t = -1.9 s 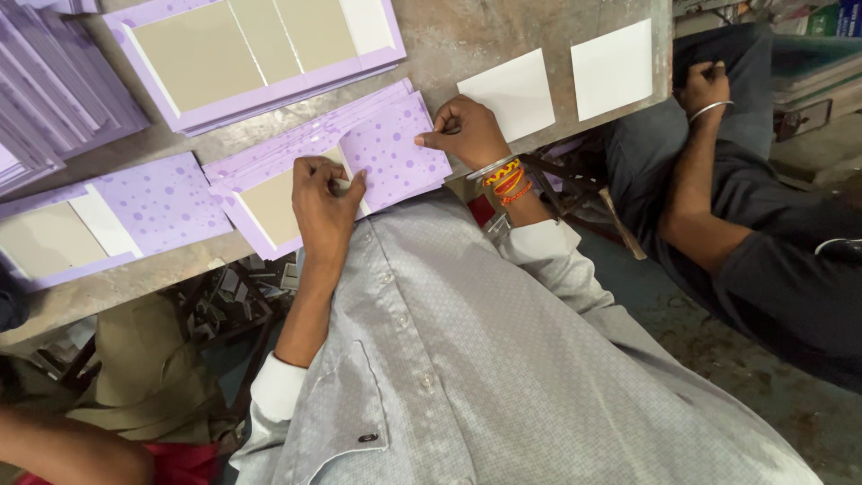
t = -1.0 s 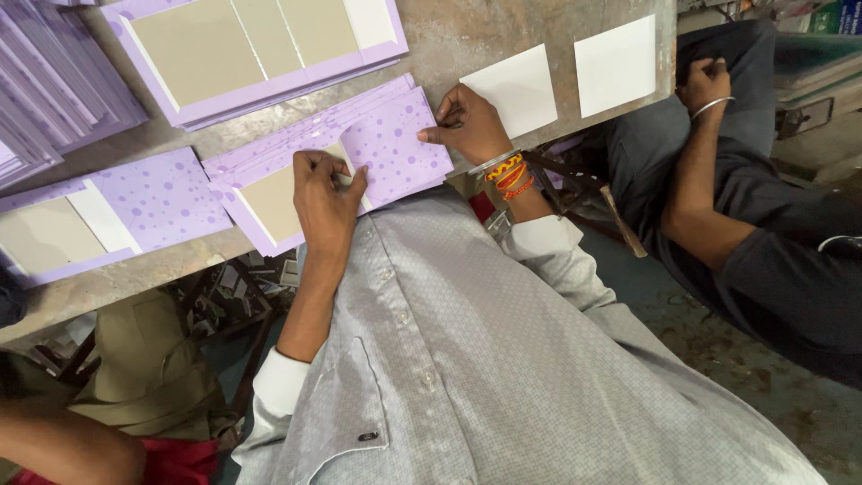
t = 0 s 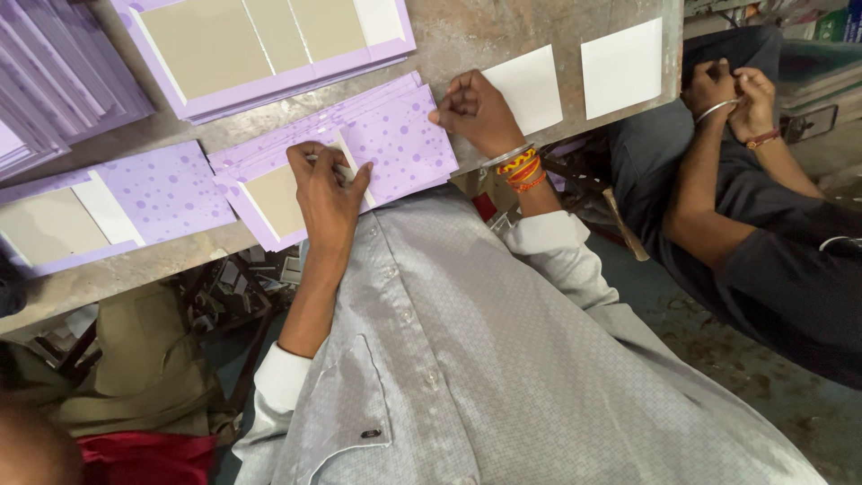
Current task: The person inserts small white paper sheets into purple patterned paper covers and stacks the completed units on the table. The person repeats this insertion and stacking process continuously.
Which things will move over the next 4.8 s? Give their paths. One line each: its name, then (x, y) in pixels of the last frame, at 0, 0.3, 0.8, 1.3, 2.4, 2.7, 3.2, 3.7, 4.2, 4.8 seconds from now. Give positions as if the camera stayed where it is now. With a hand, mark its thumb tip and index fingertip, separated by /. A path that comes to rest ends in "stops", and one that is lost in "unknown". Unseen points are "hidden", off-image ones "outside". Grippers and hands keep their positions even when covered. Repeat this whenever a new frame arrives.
purple dotted paper sheet with white back: (520, 92) (520, 92) (520, 92) (520, 92) (520, 92) (520, 92) (512, 156) (453, 158) (417, 206) (367, 167)
purple cover with cardboard panels: (264, 38) (264, 38) (264, 38) (264, 38) (354, 163) (353, 168) (338, 182) stops
left hand: (370, 167)/(345, 165) (371, 170)/(330, 149) (370, 170)/(329, 148) (364, 164)/(328, 143) (283, 201)/(198, 182) (269, 198)/(201, 181) (303, 196)/(266, 176) (415, 259)/(372, 167) (397, 242)/(366, 172) (357, 191)/(351, 182)
right hand: (431, 117)/(449, 94) (423, 106)/(443, 81) (452, 138)/(468, 105) (409, 16)/outside (468, 128)/(486, 89) (594, 114)/(575, 63) (563, 157)/(554, 142) (501, 176)/(519, 157) (477, 194)/(485, 172) (418, 143)/(422, 125)

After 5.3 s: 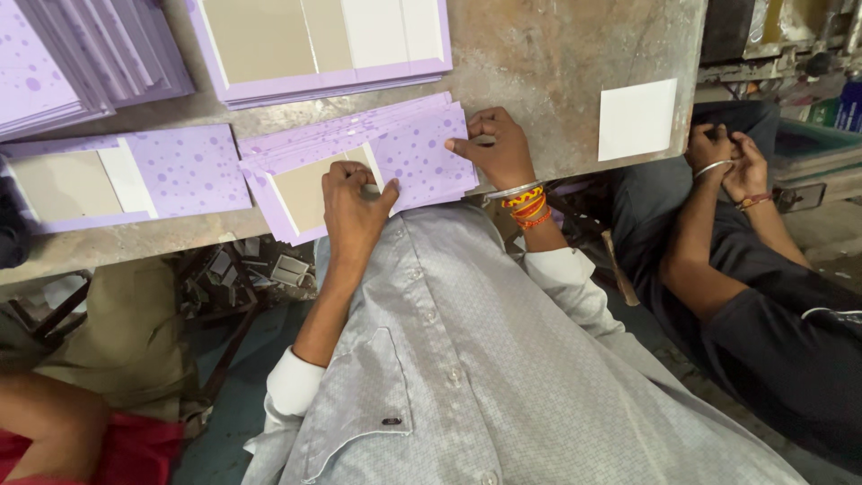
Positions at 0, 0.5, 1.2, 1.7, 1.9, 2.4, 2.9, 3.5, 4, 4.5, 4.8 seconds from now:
purple dotted paper sheet with white back: (422, 163) (423, 159) (424, 156) (424, 156) (425, 155) (424, 155) (423, 154) (423, 162) (458, 163) stops
purple cover with cardboard panels: (323, 32) (323, 32) (323, 32) (323, 32) (323, 32) (323, 32) (323, 32) (323, 32) (323, 32) (390, 19) (438, 36)
left hand: (396, 187)/(376, 187) (397, 189)/(375, 190) (394, 187)/(373, 187) (393, 186)/(375, 186) (393, 186)/(375, 187) (393, 185)/(374, 186) (393, 183)/(372, 185) (399, 183)/(359, 171) (378, 173)/(361, 164) (355, 162)/(335, 149) (335, 144)/(296, 126)
right hand: (450, 146)/(465, 135) (448, 146)/(464, 142) (447, 143)/(473, 119) (449, 144)/(475, 117) (449, 144)/(476, 116) (450, 144)/(474, 118) (451, 143)/(474, 118) (469, 161)/(488, 130) (451, 71)/(482, 32) (479, 25)/outside (536, 34)/outside

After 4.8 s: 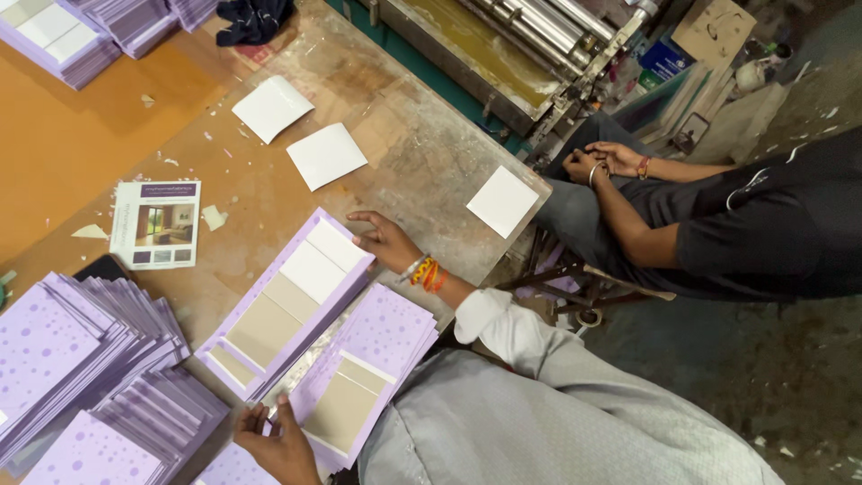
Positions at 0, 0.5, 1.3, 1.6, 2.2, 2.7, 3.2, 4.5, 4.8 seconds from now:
purple dotted paper sheet with white back: (327, 156) (327, 156) (327, 156) (294, 175) (367, 276) (365, 368) (357, 366) (338, 379) (339, 377)
purple cover with cardboard panels: (290, 296) (304, 354) (327, 398) (326, 401) (307, 432) stops
left hand: (285, 399)/(253, 409) (271, 433)/(218, 443) (298, 470)/outside (288, 468)/outside (368, 408)/(325, 386) (343, 411)/(342, 403) (335, 416)/(326, 425) (324, 425)/(311, 435) (323, 425)/(309, 435)
right hand: (355, 242)/(350, 219) (376, 288)/(370, 270) (382, 224)/(351, 206) (345, 164)/(311, 160) (374, 279)/(368, 257) (381, 374)/(371, 354) (364, 351)/(376, 334) (345, 364)/(352, 337) (346, 362)/(351, 329)

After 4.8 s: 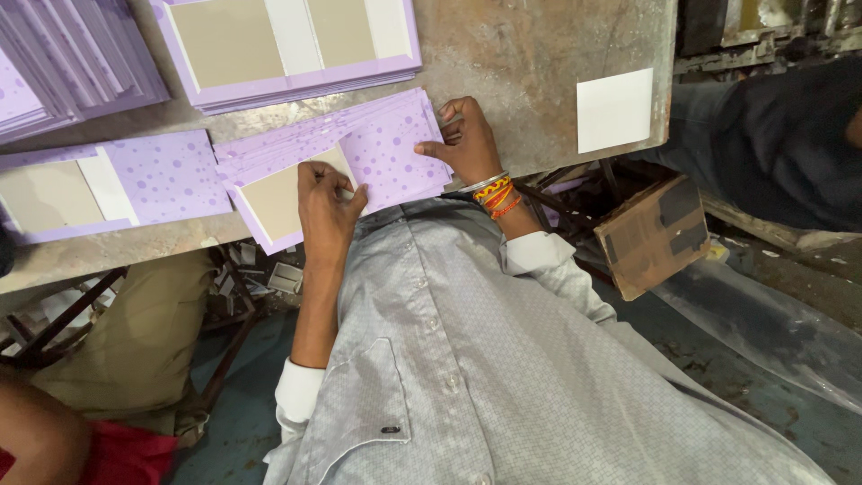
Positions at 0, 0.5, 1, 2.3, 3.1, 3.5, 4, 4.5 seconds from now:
purple cover with cardboard panels: (290, 35) (290, 35) (290, 35) (290, 35) (290, 35) (290, 35) (340, 41) (346, 162)
left hand: (364, 191)/(346, 190) (368, 191)/(343, 190) (373, 192)/(326, 174) (376, 195)/(329, 175) (369, 190)/(329, 173) (374, 192)/(348, 171) (409, 209)/(391, 169) (264, 206)/(224, 215)
right hand: (417, 147)/(446, 117) (423, 137)/(449, 107) (408, 114)/(437, 87) (420, 122)/(443, 82) (435, 133)/(458, 93) (402, 61)/(439, 10) (445, 35)/outside (460, 154)/(478, 116)

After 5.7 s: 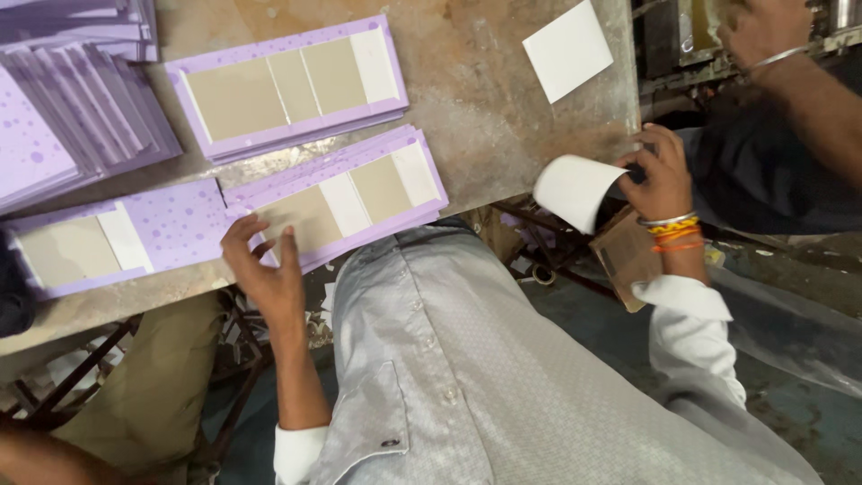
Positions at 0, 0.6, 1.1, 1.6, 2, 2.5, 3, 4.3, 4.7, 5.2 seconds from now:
purple dotted paper sheet with white back: (579, 191) (460, 216) (398, 201) (377, 185) stops
left hand: (294, 230)/(266, 220) (423, 271)/(392, 199) (372, 229)/(366, 225) (357, 209)/(343, 211) (359, 211)/(343, 213) (357, 210)/(341, 212) (355, 208)/(340, 211) (356, 207)/(321, 199) (351, 209)/(316, 196) (333, 207)/(309, 197)
right hand: (621, 175)/(623, 162) (505, 218)/(514, 191) (454, 209)/(457, 131) (421, 185)/(436, 174) (421, 186)/(440, 176) (417, 183)/(438, 162) (416, 183)/(436, 161) (404, 143)/(424, 88) (439, 192)/(434, 123) (373, 67)/(395, 11)

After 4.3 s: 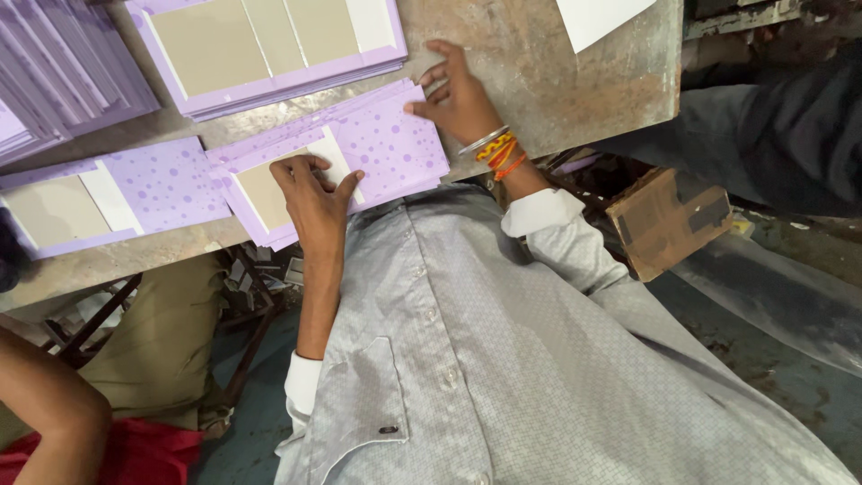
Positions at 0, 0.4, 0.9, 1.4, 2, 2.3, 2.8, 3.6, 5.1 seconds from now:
purple dotted paper sheet with white back: hidden hidden hidden hidden hidden hidden hidden outside (389, 154)
purple cover with cardboard panels: (269, 35) (269, 35) (291, 29) (310, 17) (367, 101) (378, 142) (376, 152) (351, 172) (351, 172)
left hand: (362, 177)/(324, 168) (356, 179)/(318, 165) (337, 176)/(312, 165) (328, 167)/(310, 161) (274, 163)/(204, 150) (296, 163)/(226, 137) (287, 153)/(243, 132) (292, 163)/(263, 150) (360, 180)/(346, 183)
right hand: (415, 107)/(440, 44) (452, 162)/(449, 85) (383, 17)/outside outside (477, 69)/(511, 19) (471, 114)/(497, 75) (526, 24)/outside outside (420, 123)/(431, 110)

